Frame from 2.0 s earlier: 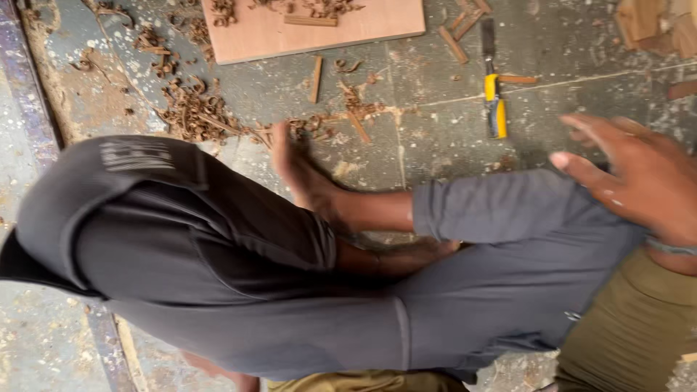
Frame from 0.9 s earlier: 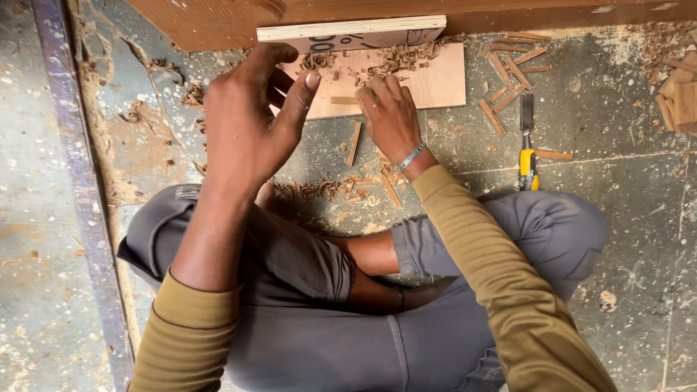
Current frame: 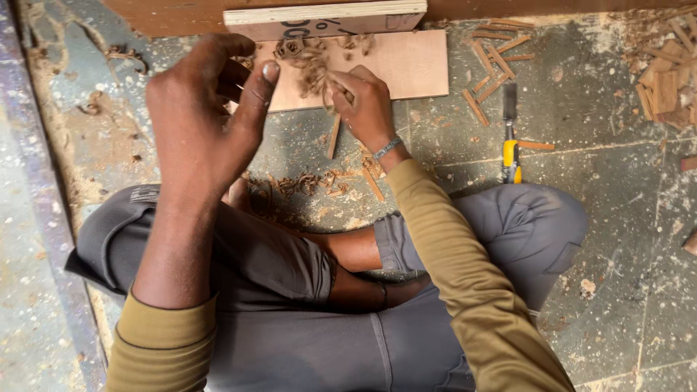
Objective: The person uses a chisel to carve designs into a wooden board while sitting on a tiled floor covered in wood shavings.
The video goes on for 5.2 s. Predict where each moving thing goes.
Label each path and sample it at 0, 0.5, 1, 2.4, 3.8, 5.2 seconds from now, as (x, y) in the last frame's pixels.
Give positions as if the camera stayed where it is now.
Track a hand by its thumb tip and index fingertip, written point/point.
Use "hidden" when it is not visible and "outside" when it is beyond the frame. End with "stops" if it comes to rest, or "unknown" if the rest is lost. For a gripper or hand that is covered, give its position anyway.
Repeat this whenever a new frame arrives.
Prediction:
yellow-handled chisel: (510, 139) (510, 139) (510, 139) (512, 143) (628, 102) (493, 91)
short flat wooden strip: (341, 86) (363, 50) hidden (336, 84) stops
left hand: (269, 65)/(252, 49) (238, 55)/(221, 42) (185, 32)/(187, 38) (297, 98)/(282, 89) (478, 102)/(495, 79) (304, 58)/(298, 54)
right hand: (336, 91)/(330, 74) (360, 63)/(365, 49) (283, 73)/(277, 69) (508, 167)/(528, 157) (610, 110)/(593, 99) (501, 102)/(479, 96)

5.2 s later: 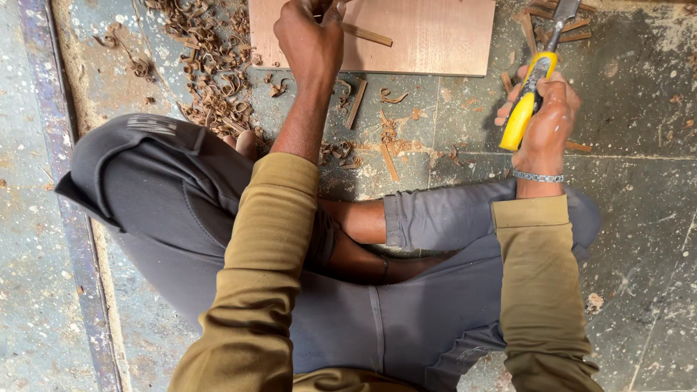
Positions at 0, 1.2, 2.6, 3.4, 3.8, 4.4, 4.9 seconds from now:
yellow-handled chisel: (543, 63) (513, 61) (502, 63) (424, 103) (404, 105) (378, 108) (368, 104)
left hand: (335, 1)/outside (372, 45)/(346, 8) (371, 34)/(348, 18) (380, 41)/(349, 2) (377, 44)/outside (371, 43)/outside (368, 48)/outside
right hand: (548, 80)/(524, 70) (500, 93)/(504, 60) (493, 92)/(505, 55) (419, 125)/(421, 97) (408, 128)/(411, 96) (376, 126)/(387, 91) (363, 116)/(379, 83)

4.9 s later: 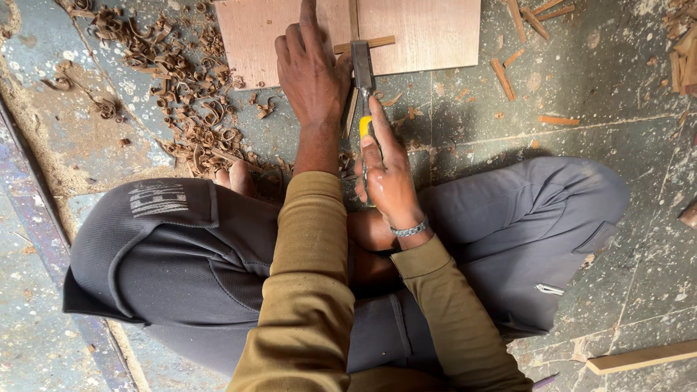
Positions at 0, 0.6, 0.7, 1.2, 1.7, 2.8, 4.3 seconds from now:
yellow-handled chisel: (366, 120) (360, 95) (362, 107) (354, 70) (413, 67) (390, 121) (369, 112)
left hand: (350, 54)/outside (344, 57)/(304, 2) (345, 56)/outside (351, 48)/outside (356, 46)/outside (364, 52)/(320, 14) (343, 47)/(302, 3)
right hand: (363, 134)/(373, 96) (360, 119)/(368, 77) (361, 120)/(367, 75) (363, 108)/(369, 44) (422, 80)/(413, 49) (390, 135)/(395, 94) (367, 117)/(372, 78)

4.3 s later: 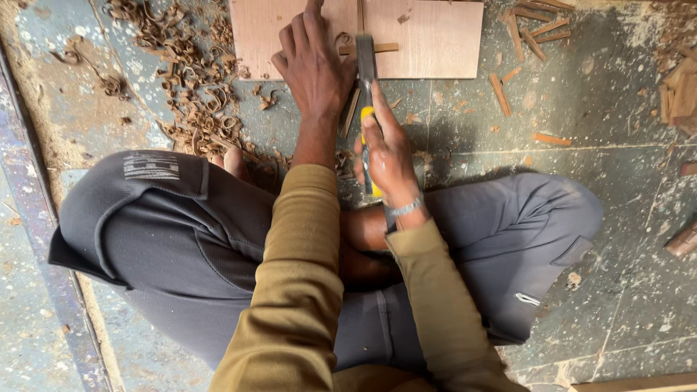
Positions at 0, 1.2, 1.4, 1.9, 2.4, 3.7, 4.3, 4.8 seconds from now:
yellow-handled chisel: (369, 113) (365, 87) (368, 70) (436, 102) (419, 104) (367, 115) (366, 106) (365, 101)
thin wooden stick: (360, 20) (358, 3) (356, 7) (351, 18) (356, 25) (360, 22) (360, 19) (360, 10)
left hand: (349, 52)/(314, 5) (349, 52)/outside (362, 56)/outside (361, 37)/(344, 28) (365, 62)/(329, 20) (358, 55)/(312, 3) (351, 50)/(307, 2) (344, 43)/outside
right hand: (366, 118)/(375, 82) (361, 88)/(367, 48) (375, 75)/(373, 43) (444, 107)/(454, 77) (423, 109)/(430, 73) (365, 119)/(376, 85) (362, 111)/(372, 76) (363, 105)/(372, 70)

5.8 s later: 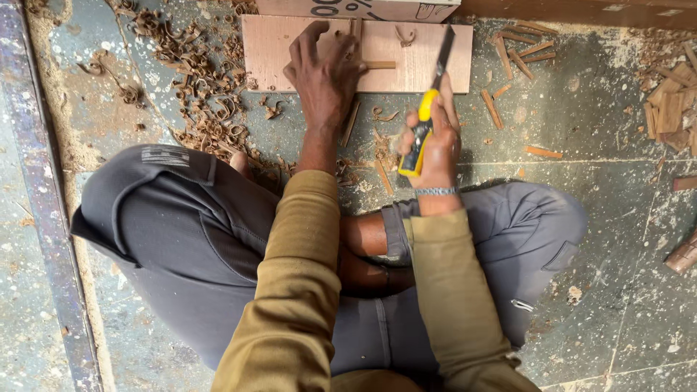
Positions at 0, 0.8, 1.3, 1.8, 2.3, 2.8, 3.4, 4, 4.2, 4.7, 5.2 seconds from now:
yellow-handled chisel: (429, 99) (404, 124) (379, 137) (375, 137) (362, 137) (352, 135) (401, 103) (375, 136) (373, 138) (373, 137) (367, 129)
left hand: (369, 69)/(350, 36) (371, 78)/(338, 38) (359, 76)/(320, 27) (352, 77)/(320, 32) (346, 74)/(317, 37) (344, 72)/(310, 35) (360, 79)/(318, 27) (360, 81)/(324, 29) (355, 79)/(322, 26) (356, 78)/(322, 26) (349, 73)/(321, 26)
right hand: (437, 103)/(445, 77) (408, 128)/(416, 97) (380, 141)/(384, 110) (374, 141)/(380, 110) (362, 136)/(375, 100) (349, 136)/(365, 104) (401, 100)/(412, 75) (374, 140)/(380, 109) (371, 142)/(377, 111) (372, 140)/(378, 111) (365, 133)/(373, 106)

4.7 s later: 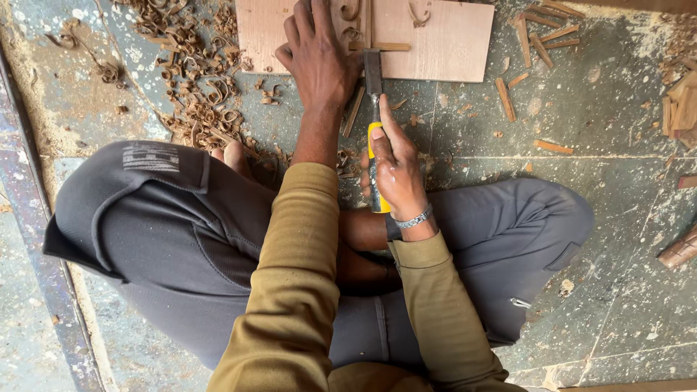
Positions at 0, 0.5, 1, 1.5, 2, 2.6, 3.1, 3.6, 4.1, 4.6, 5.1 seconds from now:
yellow-handled chisel: (376, 126) (370, 116) (366, 103) (370, 111) (370, 76) (437, 92) (427, 100) (402, 108) (410, 114) (406, 111) (404, 110)
thin wooden stick: (368, 23) (367, 16) (366, 9) (364, 14) (365, 15) (365, 17) (357, 15) (360, 17) (349, 15) (355, 17) (360, 17)
left hand: (359, 56)/outside (351, 50)/outside (356, 37)/outside (362, 32)/outside (357, 41)/outside (372, 57)/(346, 8) (366, 45)/(348, 37) (367, 56)/(319, 8) (354, 24)/(338, 16) (369, 33)/(342, 33) (373, 55)/(327, 10)
right hand: (375, 130)/(383, 97) (367, 121)/(377, 90) (371, 112)/(381, 79) (366, 100)/(377, 60) (366, 80)/(374, 45) (447, 98)/(458, 67) (436, 102)/(446, 71) (405, 109)/(412, 74) (413, 119)/(422, 83) (408, 114)/(415, 80) (404, 113)/(413, 77)

